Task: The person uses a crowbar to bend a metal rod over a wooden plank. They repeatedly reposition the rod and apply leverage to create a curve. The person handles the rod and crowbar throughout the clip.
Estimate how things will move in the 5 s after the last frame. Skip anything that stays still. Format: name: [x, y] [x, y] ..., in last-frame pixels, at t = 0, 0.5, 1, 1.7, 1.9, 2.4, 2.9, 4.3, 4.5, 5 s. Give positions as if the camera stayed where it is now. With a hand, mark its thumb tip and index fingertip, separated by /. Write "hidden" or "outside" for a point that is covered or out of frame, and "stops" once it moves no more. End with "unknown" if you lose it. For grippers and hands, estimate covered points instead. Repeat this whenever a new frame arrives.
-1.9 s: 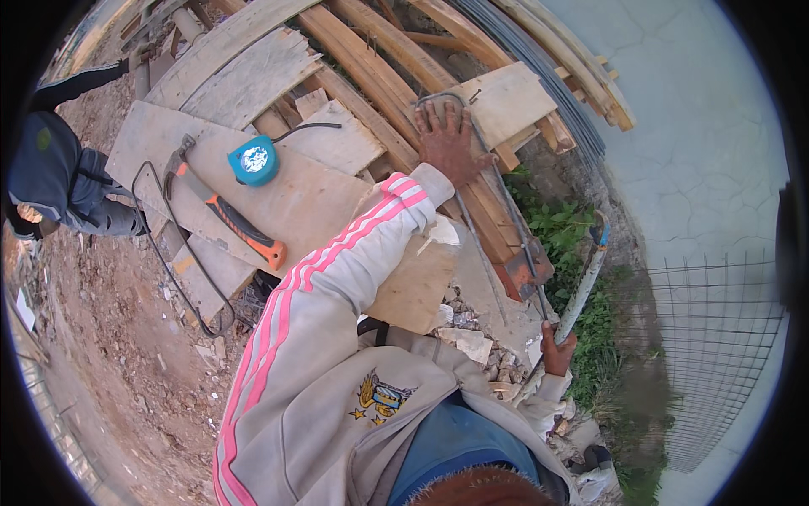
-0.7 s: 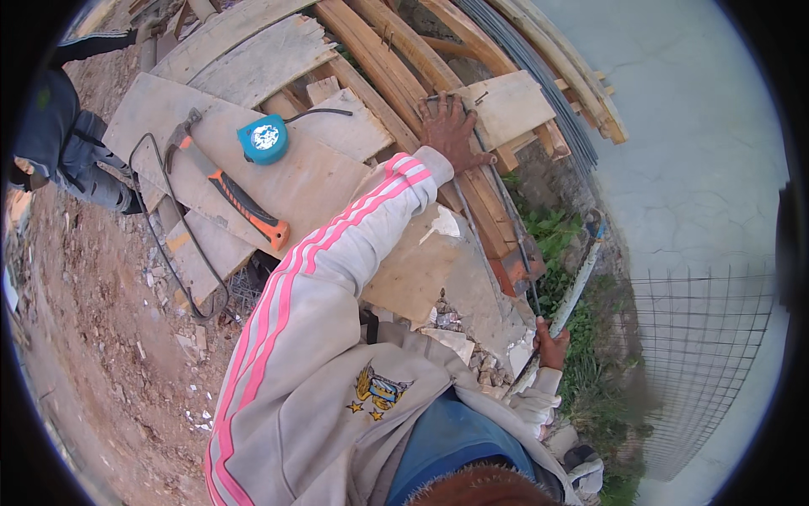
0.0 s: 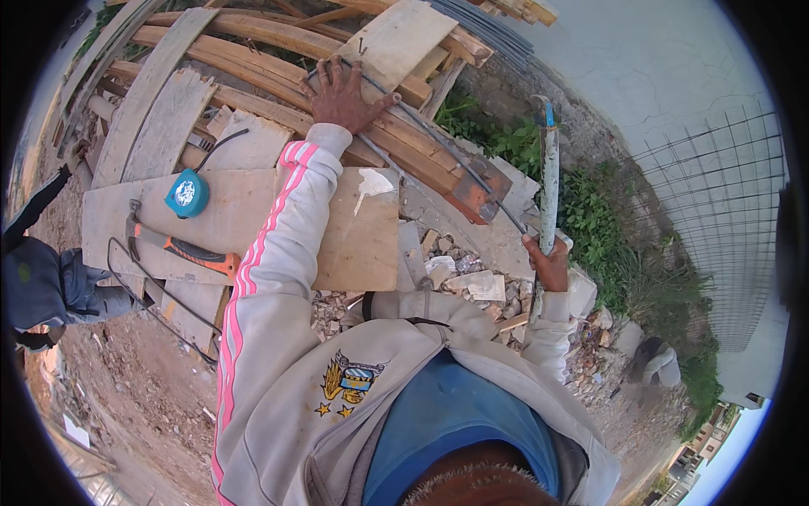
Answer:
pale blue pipe-handled crowbar: [549, 215] [548, 224] [550, 223] [565, 229] [569, 227] [568, 233] [572, 247] [564, 212] [561, 204] [546, 204]
bent metal rod: [420, 121] [424, 120] [425, 119] [433, 122] [421, 113] [423, 112] [422, 120] [409, 117] [408, 120] [426, 142]
right hand: [526, 237]/[534, 248] [522, 242]/[528, 252] [525, 243]/[530, 253] [532, 251]/[536, 261] [533, 253]/[535, 262] [533, 253]/[537, 261] [542, 267]/[549, 263] [581, 222]/[586, 209] [577, 210]/[582, 197] [543, 225]/[548, 222]

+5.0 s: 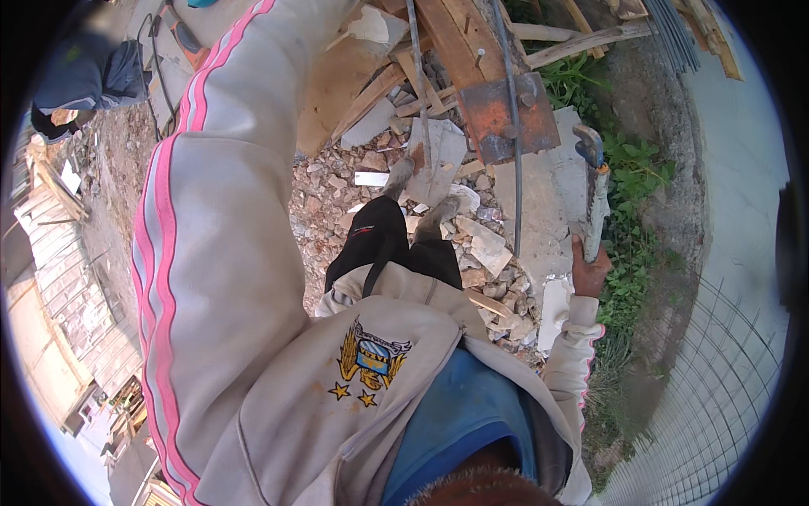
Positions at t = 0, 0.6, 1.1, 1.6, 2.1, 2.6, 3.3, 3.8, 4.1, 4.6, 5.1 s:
pale blue pipe-handled crowbar: [595, 225] [572, 259] [552, 286] [591, 298] [631, 259] [598, 239] [602, 245] [611, 233] [606, 234] [610, 230] [610, 227]
bent metal rod: [504, 44] outside [498, 10] [493, 50] [476, 45] [488, 14] [502, 26] [495, 17] [490, 12] [492, 3] [492, 1]
right hand: [574, 242]/[581, 244] [479, 290]/[484, 291] [517, 318]/[522, 311] [537, 340]/[543, 338] [588, 327]/[597, 326] [597, 313]/[607, 317] [636, 302]/[649, 301] [655, 278]/[666, 275] [652, 279]/[663, 277] [654, 274]/[663, 270] [656, 268]/[665, 271]

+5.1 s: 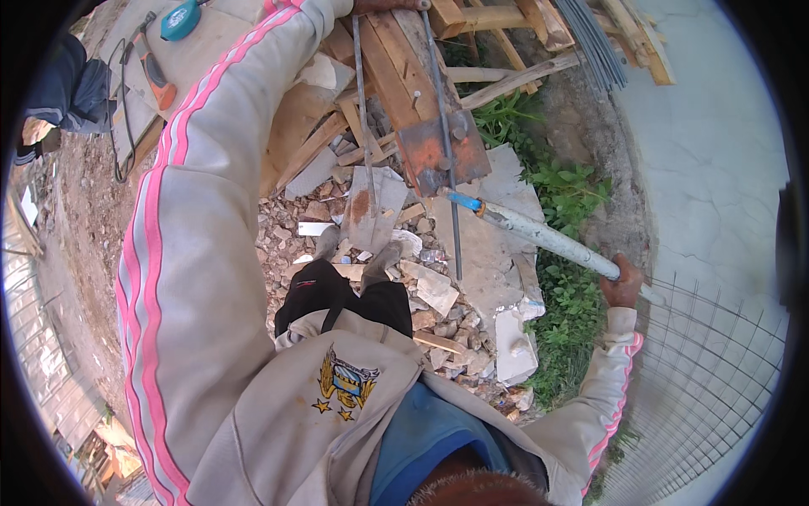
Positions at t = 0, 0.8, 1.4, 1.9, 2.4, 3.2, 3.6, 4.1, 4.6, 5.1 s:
pale blue pipe-handled crowbar: [552, 240] [550, 244] [513, 280] [472, 304] [449, 323] [435, 330] [417, 339] [367, 346] [378, 337] [395, 320]
bent metal rod: [431, 44] [434, 43] [437, 42] [457, 47] [469, 43] [457, 48] [464, 50] [484, 61] [470, 57] [457, 58]
right hand: [604, 267]/[613, 267] [602, 277]/[609, 276] [539, 335]/[548, 338] [458, 367]/[469, 373] [408, 382]/[424, 389] [384, 401]/[406, 405] [382, 389]/[392, 396] [326, 371]/[339, 381] [322, 364]/[343, 379] [338, 359]/[354, 363]

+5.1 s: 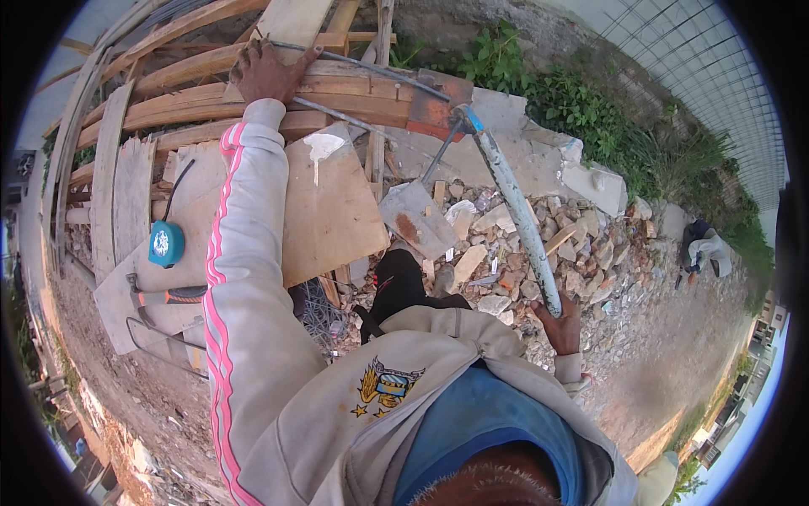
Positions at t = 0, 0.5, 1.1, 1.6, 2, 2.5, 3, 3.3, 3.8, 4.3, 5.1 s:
pale blue pipe-handled crowbar: [531, 238] [515, 128] [532, 93] [509, 75] [503, 71] [507, 90] [508, 72] [508, 68] [514, 88] [504, 80] [502, 91]
bent metal rod: [360, 65] [363, 69] [361, 65] [365, 57] [364, 58] [366, 56] [353, 51] [355, 54] [357, 25] [343, 60] [366, 67]
left hand: [315, 52]/[263, 36] [343, 78]/[341, 57] [325, 60]/[318, 41] [328, 111]/[316, 92] [308, 95]/[296, 79] [281, 94]/[267, 74] [288, 93]/[277, 75] [291, 91]/[283, 75] [285, 63]/[274, 49] [282, 100]/[269, 77] [318, 59]/[269, 40]
right hand: [533, 302]/[543, 293] [480, 175]/[484, 185] [494, 140]/[492, 144] [480, 116]/[485, 124] [479, 110]/[485, 118] [479, 106]/[486, 116] [485, 107]/[493, 117] [482, 107]/[493, 117] [483, 112]/[491, 121] [479, 110]/[489, 118] [475, 110]/[481, 119]

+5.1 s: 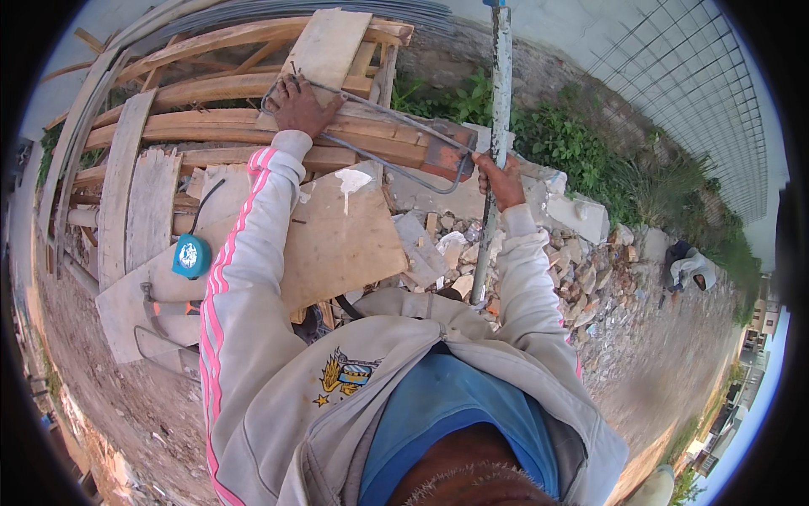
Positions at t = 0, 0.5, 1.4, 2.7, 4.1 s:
pale blue pipe-handled crowbar: [499, 139] [551, 187] [544, 133] [537, 135] [531, 204]
bent metal rod: [386, 111] [387, 115] [370, 115] [376, 114] [367, 98]
right hand: [476, 155]/[480, 162] [538, 212]/[544, 210] [570, 132]/[573, 122] [560, 136]/[563, 126] [563, 250]/[568, 245]

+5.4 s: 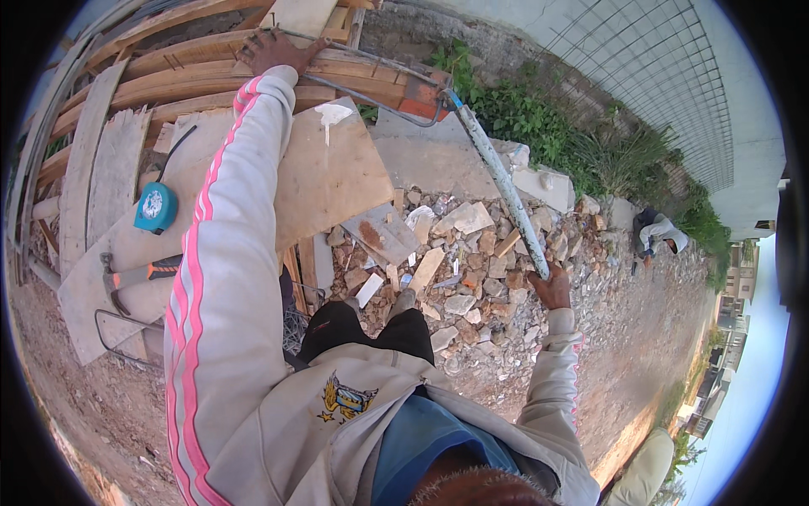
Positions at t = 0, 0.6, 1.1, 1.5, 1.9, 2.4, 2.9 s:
pale blue pipe-handled crowbar: [511, 196] [514, 188] [521, 206] [505, 227] [491, 240] [502, 225] [493, 222]
right hand: [532, 275]/[537, 264] [544, 266]/[549, 258] [557, 316]/[564, 312] [516, 362]/[524, 363] [496, 375]/[505, 377] [511, 355]/[518, 355] [504, 349]/[511, 346]

